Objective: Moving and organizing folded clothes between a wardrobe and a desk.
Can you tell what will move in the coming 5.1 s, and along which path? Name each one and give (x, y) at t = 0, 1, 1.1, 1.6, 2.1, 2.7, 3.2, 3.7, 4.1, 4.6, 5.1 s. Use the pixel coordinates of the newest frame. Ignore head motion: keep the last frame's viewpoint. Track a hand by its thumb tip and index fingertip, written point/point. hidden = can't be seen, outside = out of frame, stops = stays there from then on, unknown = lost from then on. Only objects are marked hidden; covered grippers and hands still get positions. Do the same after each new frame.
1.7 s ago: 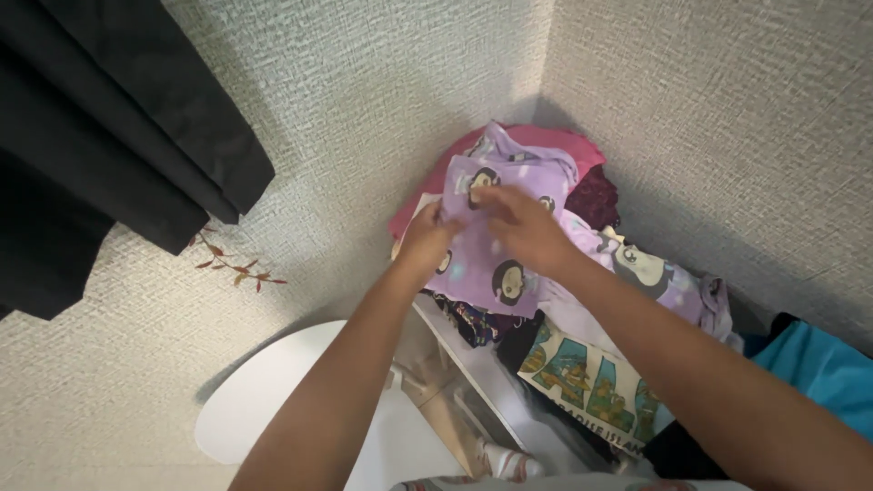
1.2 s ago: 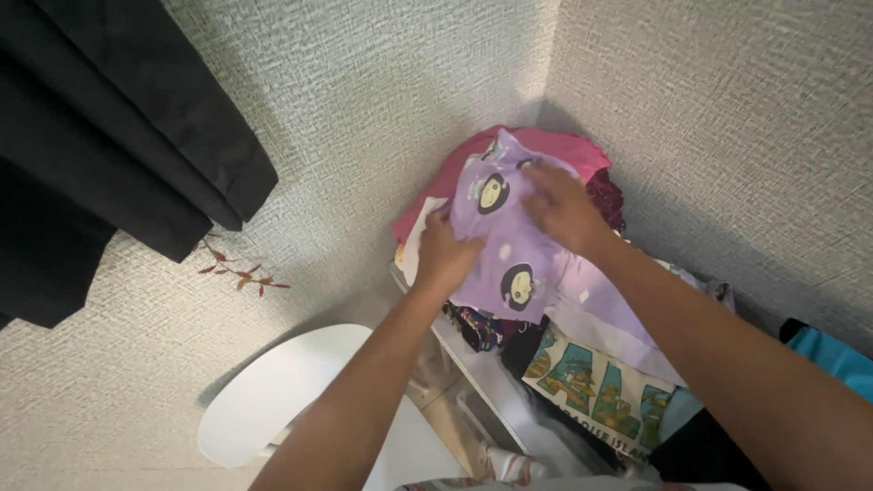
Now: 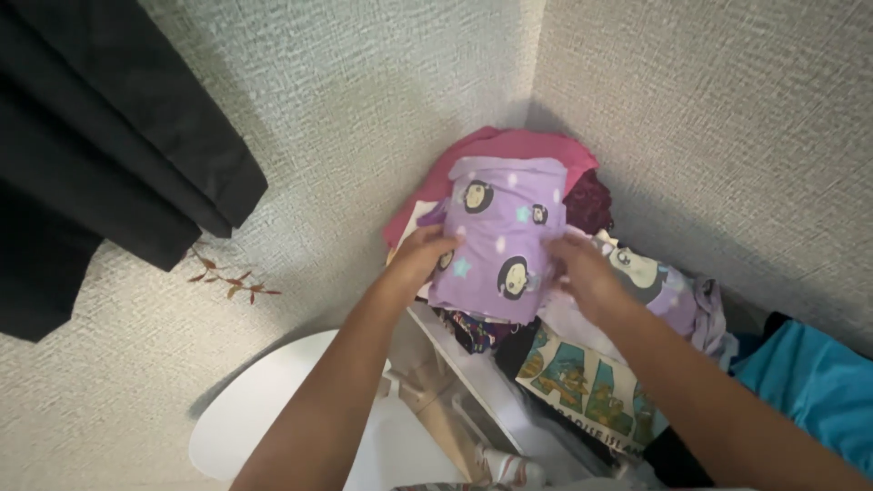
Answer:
folded purple penguin-print pants: (499, 239) (479, 238) (479, 241) (400, 179) (407, 205) (419, 202) stops
lilac striped penguin shirt: (641, 289) (616, 292) (614, 295) (590, 282) (672, 306) (624, 305) (640, 273) (591, 267) (557, 277) (614, 275) (588, 256)
left hand: (461, 238)/(462, 233) (455, 231)/(444, 230) (458, 232)/(464, 236) (364, 182)/(388, 165) (377, 211)/(393, 186) (472, 263)/(477, 232) (511, 323)/(524, 294) (530, 260)/(531, 229) (549, 270)/(568, 232) (568, 268)/(568, 227) (548, 256)/(527, 229)
right hand: (546, 241)/(540, 244) (662, 311)/(694, 317) (666, 308)/(688, 323) (760, 262)/(747, 258) (857, 211)/(830, 215) (695, 226)/(676, 231) (683, 251)/(664, 244) (608, 270)/(614, 241) (554, 285)/(553, 255) (668, 251)/(659, 252) (643, 243)/(610, 223)

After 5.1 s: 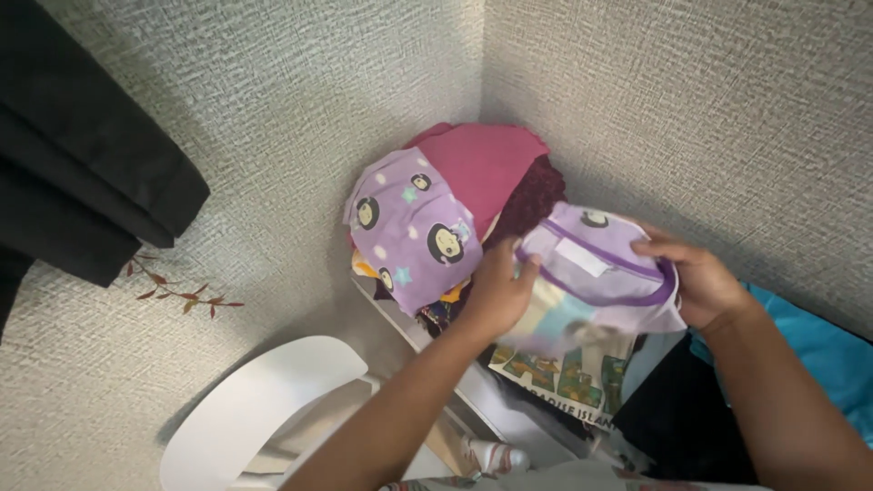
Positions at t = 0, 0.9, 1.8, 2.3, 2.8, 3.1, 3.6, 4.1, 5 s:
lilac striped penguin shirt: (597, 280) (556, 249) (493, 272) (487, 281) (492, 271) (476, 262) (478, 262) (481, 270) (487, 284)
left hand: (544, 263)/(522, 237) (415, 182)/(436, 187) (370, 222)/(358, 229) (330, 217)/(338, 229) (323, 180)/(350, 184) (319, 171)/(337, 188) (356, 168)/(358, 176) (381, 211)/(339, 191) (400, 254)/(392, 250)
right hand: (637, 245)/(603, 227) (682, 198)/(656, 197) (589, 343)/(574, 285) (603, 301)/(604, 296) (643, 269)/(639, 260) (611, 283)/(609, 279) (597, 301)/(601, 295) (558, 343)/(559, 313) (607, 307)/(604, 307)

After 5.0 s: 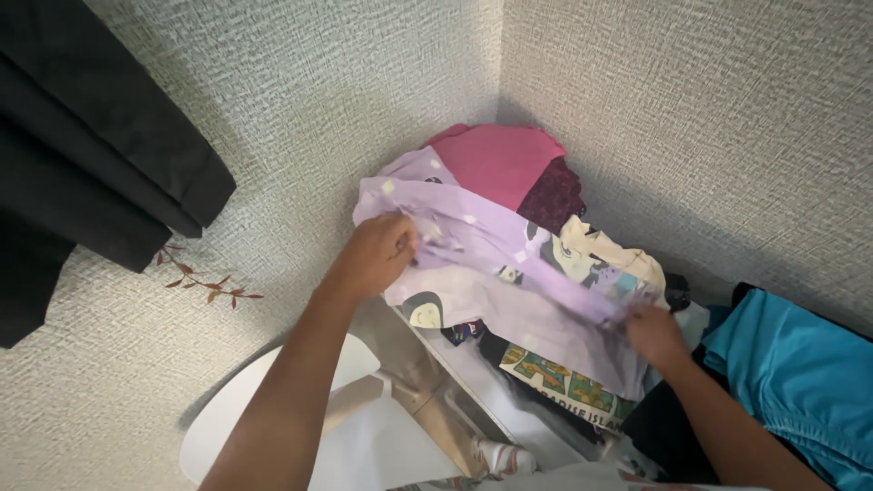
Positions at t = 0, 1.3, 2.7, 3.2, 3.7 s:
lilac striped penguin shirt: (507, 277) (518, 259) (575, 257) (582, 255) (579, 247)
left hand: (415, 243)/(407, 239) (356, 251)/(360, 250) (378, 170)/(383, 174) (410, 177)/(421, 182) (383, 154)/(398, 157)
right hand: (637, 309)/(633, 308) (674, 295)/(678, 295) (801, 262)/(775, 246) (795, 261)/(768, 249) (790, 260)/(765, 247)

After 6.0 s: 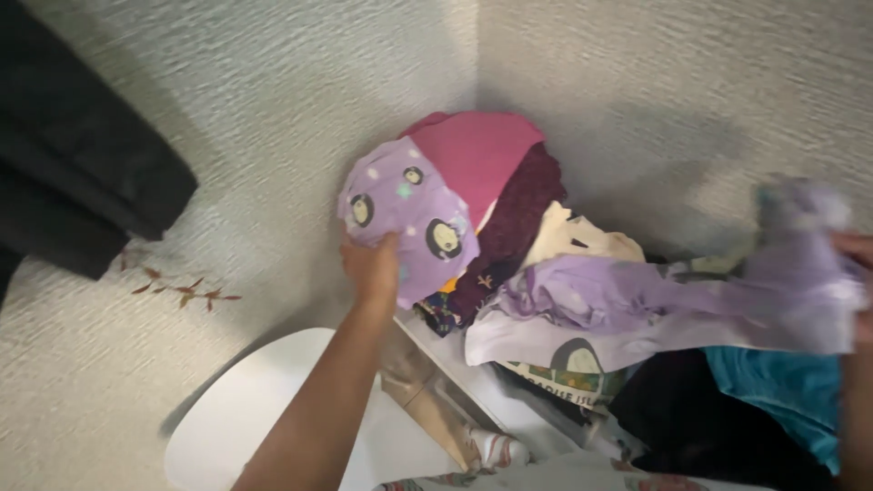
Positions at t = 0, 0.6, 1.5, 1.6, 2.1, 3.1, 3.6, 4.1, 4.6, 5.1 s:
folded purple penguin-print pants: (408, 218) (396, 214) (398, 191) (403, 193) (557, 237) (687, 192) (680, 184) (609, 175) (585, 218) hidden
lilac striped penguin shirt: hidden (586, 294) (602, 271) (606, 267) (701, 230) (544, 227) (541, 247) (527, 247) (538, 258) (544, 246)
left hand: (396, 233)/(345, 220) (388, 217)/(349, 217) (369, 170)/(382, 174) (368, 163)/(387, 162) (532, 209)/(548, 206) (495, 242)/(482, 213) (492, 252)/(489, 216) (485, 176)/(476, 177) (489, 232)/(482, 224) (521, 250)/(492, 230)

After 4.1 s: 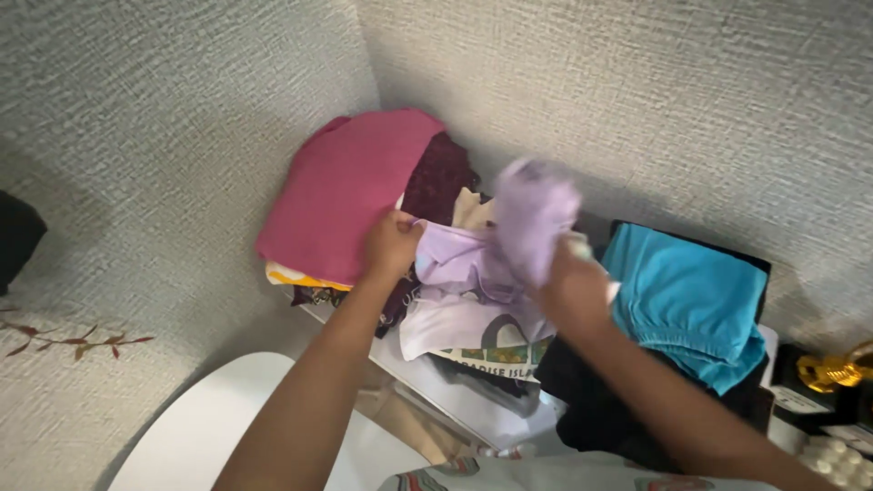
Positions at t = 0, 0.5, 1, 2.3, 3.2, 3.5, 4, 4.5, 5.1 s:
folded purple penguin-print pants: (535, 215) (520, 257) hidden hidden hidden hidden hidden hidden hidden
lilac striped penguin shirt: (471, 289) (481, 300) (484, 288) (505, 290) (505, 254) (459, 261) (506, 288) (511, 277) (498, 285)
left hand: (423, 224)/(416, 226) (431, 280)/(424, 272) (463, 294)/(433, 277) (468, 320)/(419, 281) (415, 234)/(499, 223) (420, 232)/(453, 221) (460, 244)/(474, 232) (448, 217)/(448, 210) (438, 201)/(437, 208)
right hand: (525, 278)/(541, 251) (525, 289)/(517, 270) (499, 272)/(487, 241) (547, 269)/(558, 242) (525, 277)/(516, 235) (506, 366)/(489, 331) (547, 251)/(534, 238) (566, 233)/(547, 227) (560, 235)/(556, 235)

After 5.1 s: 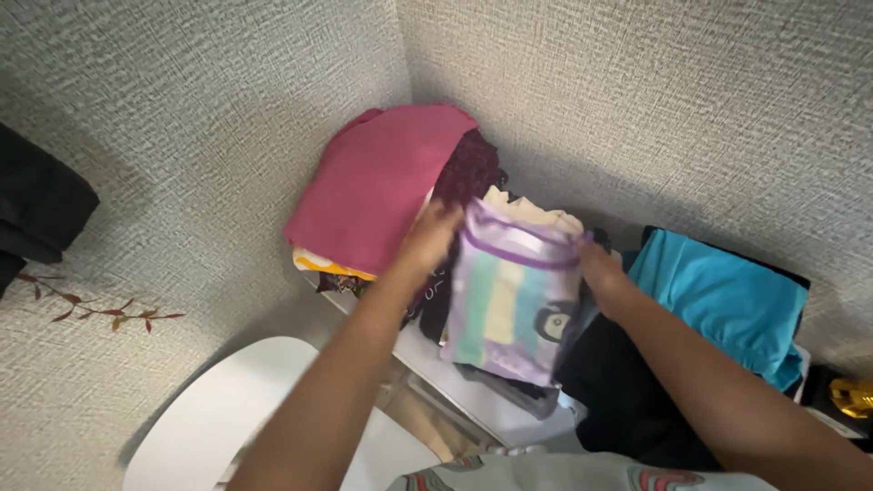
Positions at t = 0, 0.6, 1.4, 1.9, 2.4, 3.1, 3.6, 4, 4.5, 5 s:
lilac striped penguin shirt: (516, 293) (520, 279) (522, 267) (501, 296) (501, 297) (506, 292) (508, 289) (502, 288) (505, 295) (512, 298)
left hand: (457, 207)/(456, 213) (470, 305)/(462, 296) (448, 266)/(474, 268) (447, 320)/(447, 317) (465, 339)/(465, 325) (447, 317)/(470, 325) (450, 325)/(469, 327) (474, 344)/(469, 340) (464, 342)/(465, 351) (464, 343)/(454, 330)
right hand: (580, 244)/(576, 243) (553, 265)/(554, 260) (570, 219)/(549, 224) (538, 307)/(544, 323) (547, 310)/(547, 314) (557, 343)/(550, 334) (555, 349)/(561, 347) (569, 347)/(573, 331) (582, 336)/(584, 332) (572, 305)/(582, 301)

